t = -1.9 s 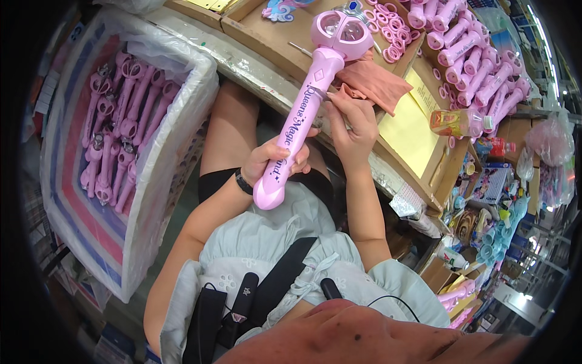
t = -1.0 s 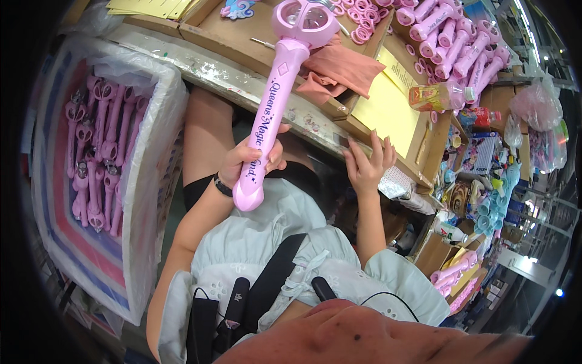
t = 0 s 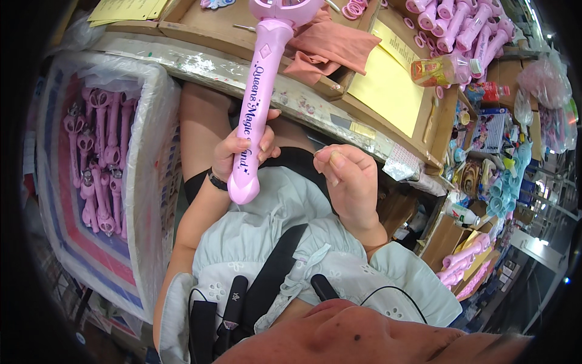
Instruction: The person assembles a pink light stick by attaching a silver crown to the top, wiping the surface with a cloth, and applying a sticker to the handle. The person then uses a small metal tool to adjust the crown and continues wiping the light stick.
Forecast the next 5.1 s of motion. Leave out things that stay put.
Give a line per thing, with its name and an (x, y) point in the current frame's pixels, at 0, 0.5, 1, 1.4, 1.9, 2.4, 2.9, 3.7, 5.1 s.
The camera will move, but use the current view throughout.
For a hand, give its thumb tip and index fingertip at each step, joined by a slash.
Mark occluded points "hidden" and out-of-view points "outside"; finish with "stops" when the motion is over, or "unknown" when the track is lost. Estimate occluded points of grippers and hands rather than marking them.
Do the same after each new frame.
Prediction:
pink light stick with silver crown: (262, 80) (263, 81) (262, 81) (266, 76) (290, 83) (240, 118) (226, 118) (231, 120) (237, 114)
left hand: (241, 144)/(277, 110) (242, 144)/(278, 110) (242, 144)/(278, 110) (247, 141)/(278, 117) (273, 154)/(271, 134) (254, 135)/(257, 100) (145, 140)/(204, 58) (164, 130)/(209, 67) (207, 92)/(168, 76)
right hand: (334, 156)/(314, 152) (328, 155)/(311, 148) (323, 157)/(311, 155) (288, 97)/(290, 86) (272, 116)/(275, 95) (263, 172)/(248, 162) (250, 178)/(251, 155) (254, 178)/(255, 153) (257, 158)/(268, 126)

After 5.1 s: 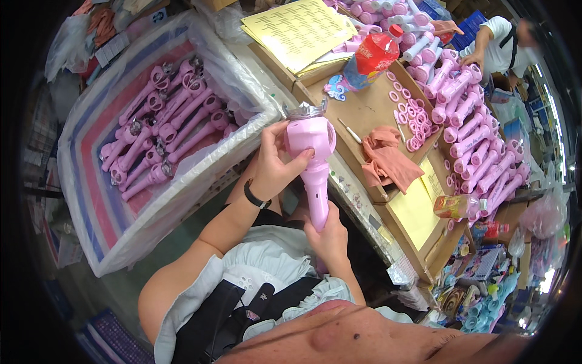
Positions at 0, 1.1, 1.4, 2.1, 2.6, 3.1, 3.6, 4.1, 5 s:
pink light stick with silver crown: (315, 180) (274, 172) (283, 171) (291, 168) (300, 158) (304, 166) (302, 173) (300, 170) (304, 178)
small white-handled screwdriver: (351, 132) (348, 128) (349, 127) (311, 167) (324, 181) (334, 195) (335, 201) (332, 199) hidden
left hand: (309, 154)/(288, 123) (230, 145)/(282, 127) (250, 143)/(285, 129) (282, 156)/(285, 132) (309, 184)/(271, 126) (307, 192)/(275, 141) (303, 194)/(275, 147) (302, 195)/(273, 145) (302, 200)/(280, 150)
right hand: (306, 218)/(324, 201) (353, 137)/(358, 132) (354, 146)/(357, 134) (321, 182)/(317, 167) (333, 177)/(323, 172) (321, 190)/(323, 184) (320, 194)/(321, 190) (318, 196)/(317, 190) (322, 194)/(312, 198)

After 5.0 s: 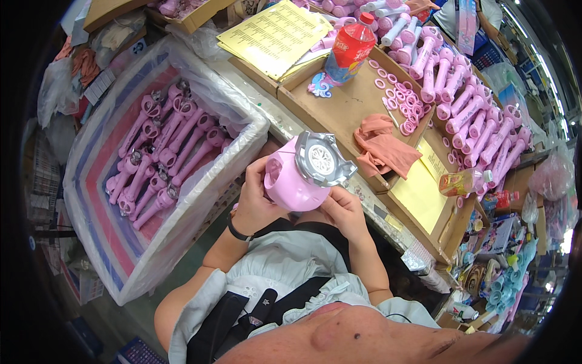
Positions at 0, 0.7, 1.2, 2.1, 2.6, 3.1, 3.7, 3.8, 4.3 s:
pink light stick with silver crown: (300, 180) (292, 153) (290, 158) (291, 162) (290, 162) (290, 165) (287, 166) (287, 165) (270, 163)
small white-handled screwdriver: hidden (315, 220) (312, 225) (312, 229) (312, 231) (314, 232) (311, 232) stops
left hand: (301, 201)/(272, 157) (300, 162)/(301, 144) (294, 167)/(298, 146) (299, 171)/(302, 152) (291, 167)/(300, 146) (266, 156)/(297, 139) (298, 175)/(297, 160) (297, 177)/(299, 167) (221, 139)/(278, 120)
right hand: (321, 193)/(312, 198) (283, 226)/(305, 219) (285, 229)/(304, 221) unknown

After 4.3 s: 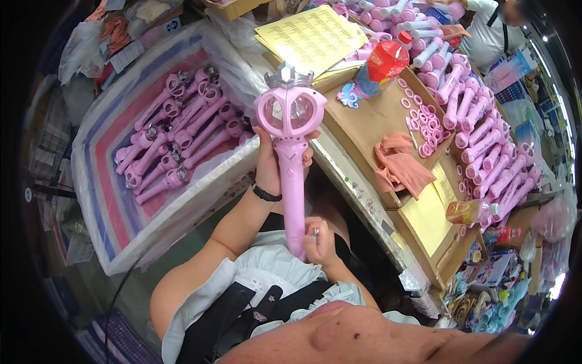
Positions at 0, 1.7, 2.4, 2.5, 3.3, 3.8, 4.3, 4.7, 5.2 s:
pink light stick with silver crown: (291, 162) (293, 156) (312, 164) (303, 164) (303, 166) (313, 159) (311, 160) (271, 169) (272, 170)
small white-handled screwdriver: (316, 234) (318, 221) (319, 227) (316, 231) (321, 219) (326, 222) (326, 224) (346, 190) (379, 118)
left hand: (248, 129)/(307, 122) (253, 129)/(305, 126) (311, 162)/(325, 149) (285, 141)/(319, 132) (295, 153)/(321, 148) (299, 128)/(275, 102) (298, 127)/(280, 108) (222, 138)/(282, 124) (227, 143)/(277, 132)
right hand: (303, 231)/(309, 231) (288, 225)/(311, 219) (284, 227)/(309, 224) (285, 230)/(307, 226) (289, 233)/(306, 222) (306, 226)/(325, 214) (308, 226)/(326, 209) (331, 198)/(330, 198) (453, 179)/(459, 178)

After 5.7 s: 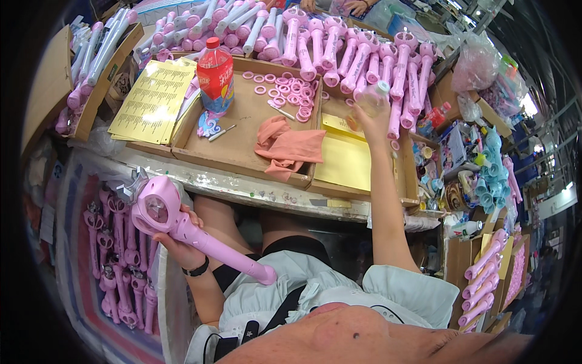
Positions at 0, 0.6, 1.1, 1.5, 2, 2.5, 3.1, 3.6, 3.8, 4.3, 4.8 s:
pink light stick with silver crown: (195, 236) (199, 236) (198, 236) (200, 233) (202, 232) (204, 233) (206, 234) (210, 234) stops
yellow-labeled drink bottle: (367, 105) (340, 107) stops
left hand: (151, 241)/(177, 203) (154, 241)/(180, 205) (154, 239)/(179, 204) (157, 237)/(180, 202) (159, 237)/(182, 202) (162, 236)/(180, 200) (163, 237)/(182, 201) stops
right hand: (352, 108)/(373, 96) (355, 136)/(355, 121) (344, 135)/(347, 123) (350, 136)/(353, 124) (351, 135)/(354, 124) (354, 134)/(356, 125) (354, 134)/(356, 123) (355, 130)/(354, 124) (355, 131)/(353, 125) (355, 131)/(354, 127) (350, 132)/(355, 121)

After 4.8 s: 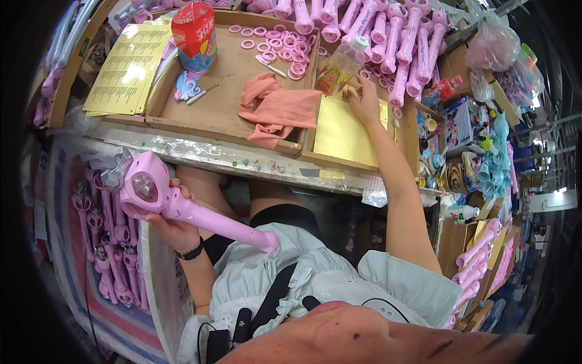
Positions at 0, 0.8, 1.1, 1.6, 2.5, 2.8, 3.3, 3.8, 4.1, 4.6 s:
pink light stick with silver crown: (191, 212) (192, 211) (191, 211) (191, 211) (177, 209) (188, 219) stops
clear sticker with black text: (351, 92) (347, 90) (348, 90) (350, 92) (308, 149) (229, 191) (232, 187) (235, 184) stops
left hand: (143, 224)/(161, 178) (144, 220)/(160, 175) (145, 221)/(160, 176) (145, 222)/(160, 177) (153, 253)/(148, 201) (163, 265)/(157, 210) (166, 267)/(160, 210) stops
right hand: (349, 94)/(355, 82) (342, 91)/(350, 81) (349, 92)/(352, 86) (356, 88)/(358, 85) (322, 136)/(328, 143) (247, 185)/(257, 186) (248, 183)/(259, 183) (251, 178)/(261, 179) stops

